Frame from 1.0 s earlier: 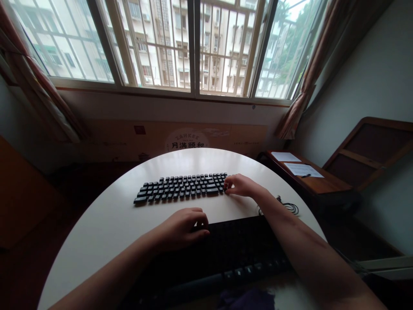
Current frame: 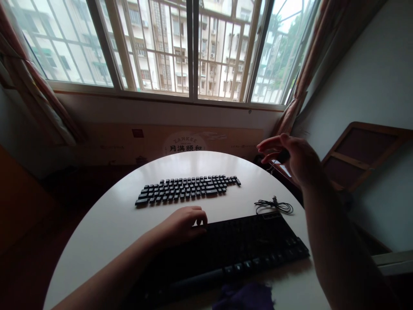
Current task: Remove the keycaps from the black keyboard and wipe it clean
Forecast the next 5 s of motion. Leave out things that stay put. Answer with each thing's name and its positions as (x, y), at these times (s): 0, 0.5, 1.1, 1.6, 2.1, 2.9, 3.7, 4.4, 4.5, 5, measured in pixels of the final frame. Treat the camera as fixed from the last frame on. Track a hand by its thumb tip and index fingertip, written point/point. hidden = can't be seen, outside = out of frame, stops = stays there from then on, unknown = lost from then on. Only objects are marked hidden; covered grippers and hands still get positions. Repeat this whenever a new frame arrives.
wire keycap puller: (281, 157) (311, 226) (303, 221) (309, 232) (310, 221) (227, 217) (220, 220) (257, 203) stops
small black keycap: hidden hidden hidden (298, 238) (301, 236) (209, 211) (211, 213) (232, 192) (231, 190) (228, 189)
left hand: (203, 231)/(205, 230) (208, 228)/(203, 225) (209, 227)/(203, 226) (208, 228)/(202, 226) (209, 228)/(202, 226) (210, 211)/(208, 219) (212, 217)/(215, 220) (209, 229)/(211, 227) stops
right hand: (273, 142)/(253, 154) (300, 215)/(298, 225) (288, 211)/(292, 225) (294, 222)/(296, 238) (304, 208)/(304, 223) (219, 216)/(216, 223) (215, 216)/(209, 214) (232, 193)/(230, 192) (232, 192)/(230, 191) (230, 191)/(227, 188)

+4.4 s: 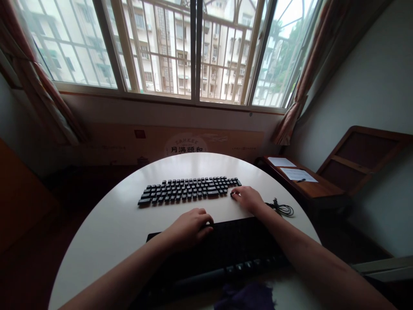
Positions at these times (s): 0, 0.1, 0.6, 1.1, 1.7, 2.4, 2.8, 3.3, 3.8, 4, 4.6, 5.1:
wire keycap puller: (258, 204) (258, 204) (259, 202) (255, 193) (320, 220) (308, 223) (309, 233) (323, 230) (268, 200) (228, 213) (236, 219) (217, 223)
small black keycap: hidden hidden hidden hidden hidden hidden (301, 239) (304, 239) (249, 203) (211, 210) (208, 212) (210, 217)
left hand: (211, 229)/(213, 228) (211, 229)/(213, 227) (210, 229)/(212, 228) (211, 229)/(213, 228) (212, 226)/(213, 225) (213, 225)/(213, 224) (212, 225)/(213, 224) (213, 225)/(213, 224) (213, 219)/(214, 219) (211, 212)/(211, 216) (210, 213)/(205, 220) (215, 218)/(214, 225)
right hand: (234, 194)/(231, 194) (233, 194)/(231, 192) (232, 193)/(229, 190) (238, 179)/(236, 181) (313, 209)/(308, 224) (298, 208)/(300, 227) (297, 219)/(305, 240) (319, 217)/(314, 236) (258, 191)/(259, 207) (217, 213)/(223, 222) (224, 214)/(225, 221) (216, 219)/(210, 218)

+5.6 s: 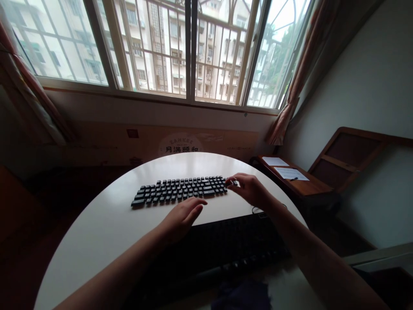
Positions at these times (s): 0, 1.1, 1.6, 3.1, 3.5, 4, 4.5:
wire keycap puller: (248, 194) (251, 199) (250, 199) (319, 230) (320, 231) (314, 230) (314, 231)
left hand: (204, 206)/(208, 206) (206, 212)/(209, 221) (207, 214)/(208, 224) (210, 224)/(209, 225) (210, 226)/(211, 222) (209, 229)/(211, 221) (206, 225)/(210, 221)
right hand: (228, 188)/(225, 185) (228, 190)/(227, 188) (231, 192)/(226, 188) (321, 218)/(319, 224) (312, 223)/(310, 227) (311, 221)/(303, 232) (303, 223)/(306, 233)

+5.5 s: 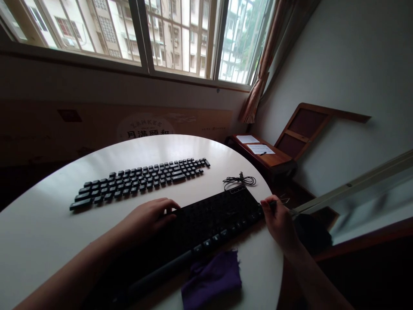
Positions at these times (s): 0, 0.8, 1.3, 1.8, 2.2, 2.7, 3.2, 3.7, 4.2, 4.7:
wire keycap puller: (273, 204) (275, 203) (282, 202) (252, 188) (184, 211) (197, 198) (187, 214) (224, 180) (230, 179) (230, 180)
long black keycap: (261, 210) (263, 209) (265, 205) (227, 195) (162, 209) (169, 204) (168, 208) (198, 169) (206, 172) (205, 172)
left hand: (174, 216)/(179, 211) (176, 215)/(180, 213) (176, 216)/(179, 213) (175, 214)/(180, 205) (168, 214)/(171, 208) (171, 209)/(171, 204) (171, 213)/(170, 202) (171, 214)/(167, 209) (171, 219)/(165, 218) (173, 219)/(168, 219)
right hand: (263, 202)/(264, 206) (265, 200)/(266, 203) (272, 198)/(271, 202) (239, 191)/(240, 196) (172, 220)/(172, 221) (187, 194)/(190, 208) (181, 212)/(169, 210) (199, 174)/(193, 169) (207, 176)/(205, 170) (205, 177)/(204, 168)

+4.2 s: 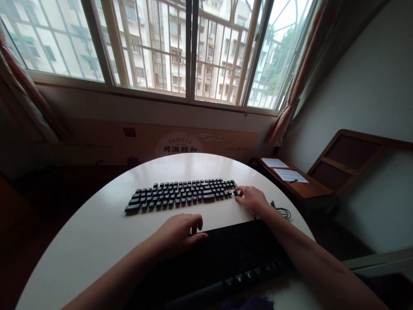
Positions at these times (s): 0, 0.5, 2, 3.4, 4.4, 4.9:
wire keycap puller: (261, 205) (261, 205) (261, 205) (251, 236) (144, 304) outside
left hand: (205, 236)/(199, 234) (207, 236)/(201, 235) (207, 237)/(202, 236) (199, 227)/(185, 232) (198, 229)/(189, 234) (197, 229)/(188, 234)
right hand: (237, 197)/(235, 190) (236, 198)/(234, 189) (234, 197)/(240, 198) (246, 254)/(240, 248) outside outside

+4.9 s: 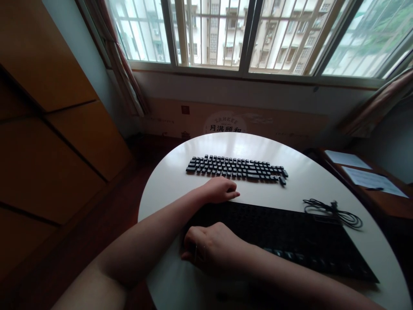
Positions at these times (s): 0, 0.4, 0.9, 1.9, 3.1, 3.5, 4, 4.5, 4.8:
wire keycap puller: (192, 246) (201, 236) (203, 234) (270, 204) (273, 209) (273, 209) (270, 212) (269, 215) (247, 226)
wide black keycap: (188, 238) (187, 240) (188, 239) (249, 201) (186, 178) (187, 176) stops
left hand: (238, 196)/(230, 197) (239, 196)/(230, 197) (239, 196)/(230, 198) (248, 209)/(255, 206) (183, 183)/(187, 180) (184, 180)/(186, 176) (186, 177)/(187, 172) (193, 170)/(192, 167) (238, 190)/(231, 189)
right hand: (183, 260)/(189, 252) (189, 247)/(191, 241) (192, 245)/(193, 240) (257, 205)/(257, 208) (262, 208)/(262, 209) (263, 209)/(265, 212) (260, 213)/(262, 215) (258, 213)/(261, 215) (236, 230)/(238, 232)

